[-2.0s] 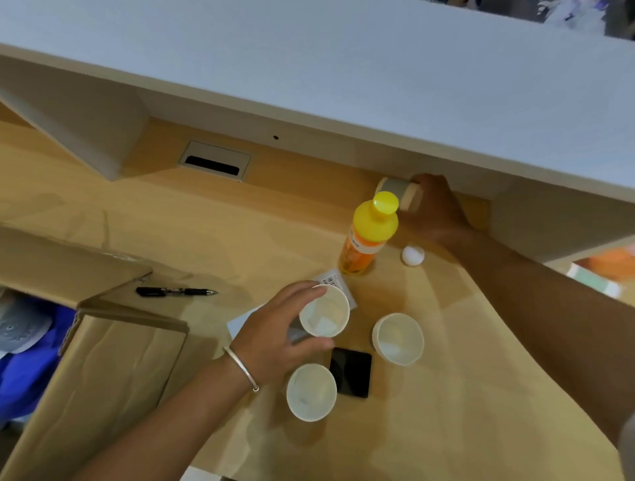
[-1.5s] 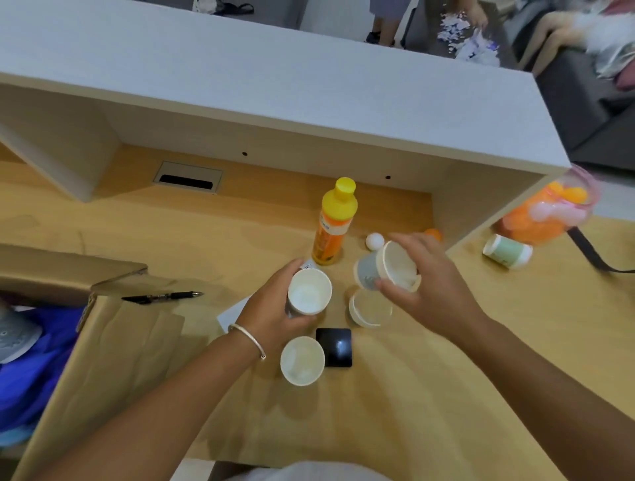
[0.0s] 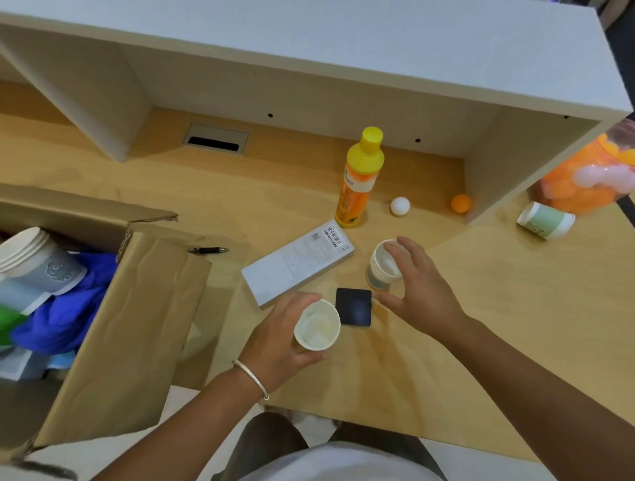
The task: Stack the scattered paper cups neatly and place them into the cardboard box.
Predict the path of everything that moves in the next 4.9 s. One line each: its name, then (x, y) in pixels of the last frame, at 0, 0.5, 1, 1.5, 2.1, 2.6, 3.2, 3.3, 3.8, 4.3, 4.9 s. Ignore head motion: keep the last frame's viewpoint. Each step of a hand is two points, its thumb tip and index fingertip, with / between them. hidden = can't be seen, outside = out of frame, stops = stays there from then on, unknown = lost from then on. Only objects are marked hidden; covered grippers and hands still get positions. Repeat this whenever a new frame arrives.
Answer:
white and blue paper cup: (386, 262) (357, 281) (327, 331) (333, 327) (319, 317) (312, 311) (297, 325) (297, 326) (258, 306) outside outside
white and blue paper cup: (380, 275) (333, 291) hidden hidden hidden hidden hidden hidden hidden hidden hidden
white ping-pong ball: (400, 206) (400, 206) (400, 206) (400, 206) (399, 206) (439, 190) (427, 203) (424, 206) (412, 220) (154, 234) (29, 258)
orange ping-pong ball: (460, 203) (460, 203) (460, 203) (460, 203) (460, 203) hidden hidden hidden hidden (166, 282) (42, 279)
left hand: (329, 357)/(322, 298) (327, 362)/(310, 280) (336, 353)/(335, 304) (350, 337)/(344, 305) (339, 337)/(318, 289) (334, 334)/(314, 284) (323, 343)/(296, 295) (318, 343)/(292, 292) (275, 338)/(237, 275) outside outside
right hand: (375, 292)/(387, 245) (342, 307)/(357, 246) (318, 352)/(314, 300) (325, 348)/(321, 301) (395, 215)/(399, 186) (446, 197)/(445, 186) (442, 212)/(435, 197) (441, 214)/(434, 201) (405, 233)/(413, 210) (110, 265)/(114, 213) outside

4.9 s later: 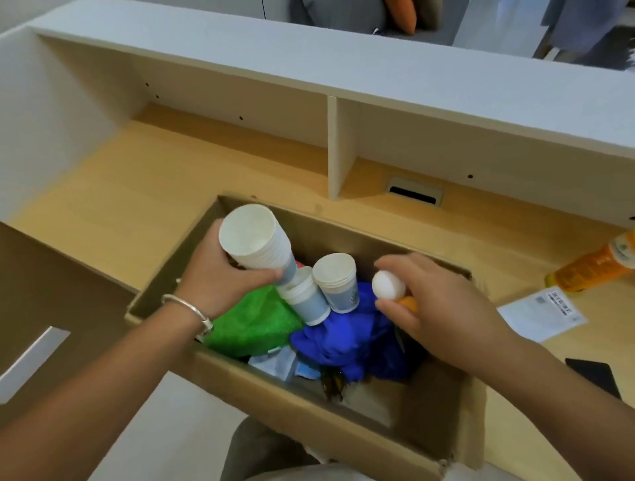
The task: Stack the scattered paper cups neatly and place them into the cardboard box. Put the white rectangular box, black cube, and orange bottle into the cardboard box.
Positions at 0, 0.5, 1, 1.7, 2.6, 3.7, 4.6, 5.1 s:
white and blue paper cup: (256, 241) (285, 254) (296, 288) hidden hidden hidden (304, 283) (304, 283)
white ping-pong ball: (388, 285) (388, 373) (368, 396) stops
orange ping-pong ball: (407, 305) (406, 388) (391, 394) stops
white rectangular box: (531, 318) (531, 318) (531, 318) (531, 318) (524, 318) (354, 270) (285, 350) (288, 356)
black cube: (593, 378) (593, 378) (593, 378) (593, 378) (580, 381) (487, 281) (388, 328) (392, 330)
left hand: (284, 274)/(254, 221) (298, 287)/(296, 236) (299, 277)/(302, 275) (341, 309)/(362, 272) (534, 366)/(531, 293) (303, 321)/(337, 223) (275, 336)/(307, 293) (313, 318)/(339, 286)
right hand: (375, 300)/(371, 260) (358, 378)/(359, 347) (365, 376)/(368, 335) (422, 362)/(426, 329) (598, 403)/(588, 358) (474, 322)/(488, 256) (364, 352)/(376, 291) (375, 365)/(389, 305)

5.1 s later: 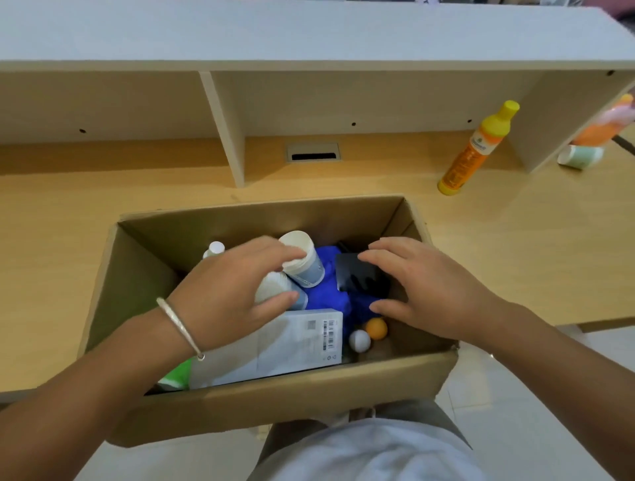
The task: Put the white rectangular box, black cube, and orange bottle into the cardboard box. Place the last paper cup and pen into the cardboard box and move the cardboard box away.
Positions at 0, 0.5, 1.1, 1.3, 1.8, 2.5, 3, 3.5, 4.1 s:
orange bottle with yellow cap: (478, 149) (478, 149) (469, 146) (461, 148) (467, 122) (157, 251) (275, 303) stops
left hand: (300, 292)/(307, 253) (514, 182)/(512, 140) (492, 156)/(472, 138) (486, 156)/(465, 143) (508, 136)/(494, 119) (199, 242)/(186, 241) (211, 280)/(191, 261) (337, 239)/(311, 197) (609, 183)/(564, 146)
right hand: (367, 306)/(354, 250) (520, 222)/(513, 193) (558, 203)/(554, 178) (560, 201)/(555, 177) (519, 182)/(508, 152) (359, 238)/(338, 204) (355, 253)/(336, 220) (419, 245)/(399, 210) (623, 200)/(606, 172)

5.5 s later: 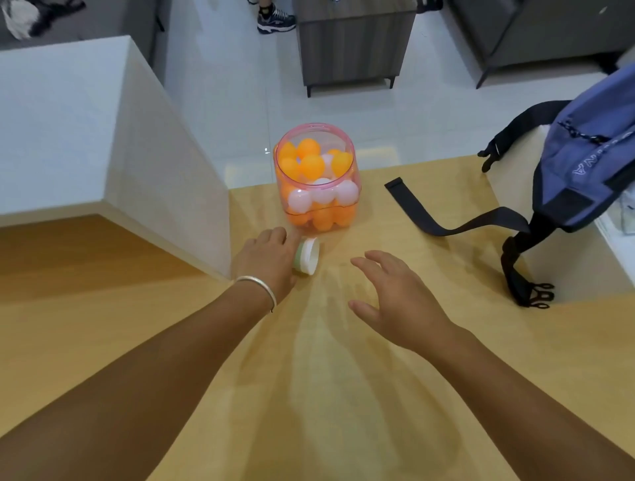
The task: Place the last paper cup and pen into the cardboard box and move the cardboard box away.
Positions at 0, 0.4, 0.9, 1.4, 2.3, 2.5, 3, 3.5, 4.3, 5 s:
green and white paper cup: (302, 256) (271, 330) outside outside outside outside outside stops
left hand: (290, 273)/(296, 233) (267, 359)/(252, 327) outside unknown
right hand: (351, 300)/(352, 255) (281, 362)/(272, 307) outside outside outside outside outside outside outside outside

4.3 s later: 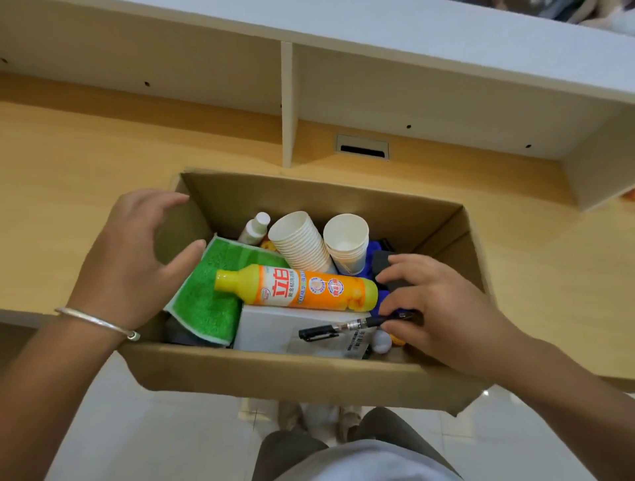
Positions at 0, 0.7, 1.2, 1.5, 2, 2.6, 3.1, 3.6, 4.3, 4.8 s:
black pen: (355, 324) outside outside outside outside outside outside outside hidden hidden
open cardboard box: (308, 291) (309, 292) (426, 347) (589, 436) outside outside (593, 475) (505, 424) (480, 386) (476, 371)
left hand: (198, 244)/(185, 198) (161, 266)/(157, 241) (308, 326)/(308, 306) (509, 433)/(508, 410) outside outside outside/(542, 466) (470, 426)/(464, 410) (455, 384)/(449, 373) (451, 369)/(446, 357)
right hand: (385, 336)/(381, 322) (460, 292)/(474, 225) (630, 372)/(615, 309) outside outside outside outside (571, 422)/(568, 410) (537, 387)/(542, 374) (530, 373)/(539, 359)

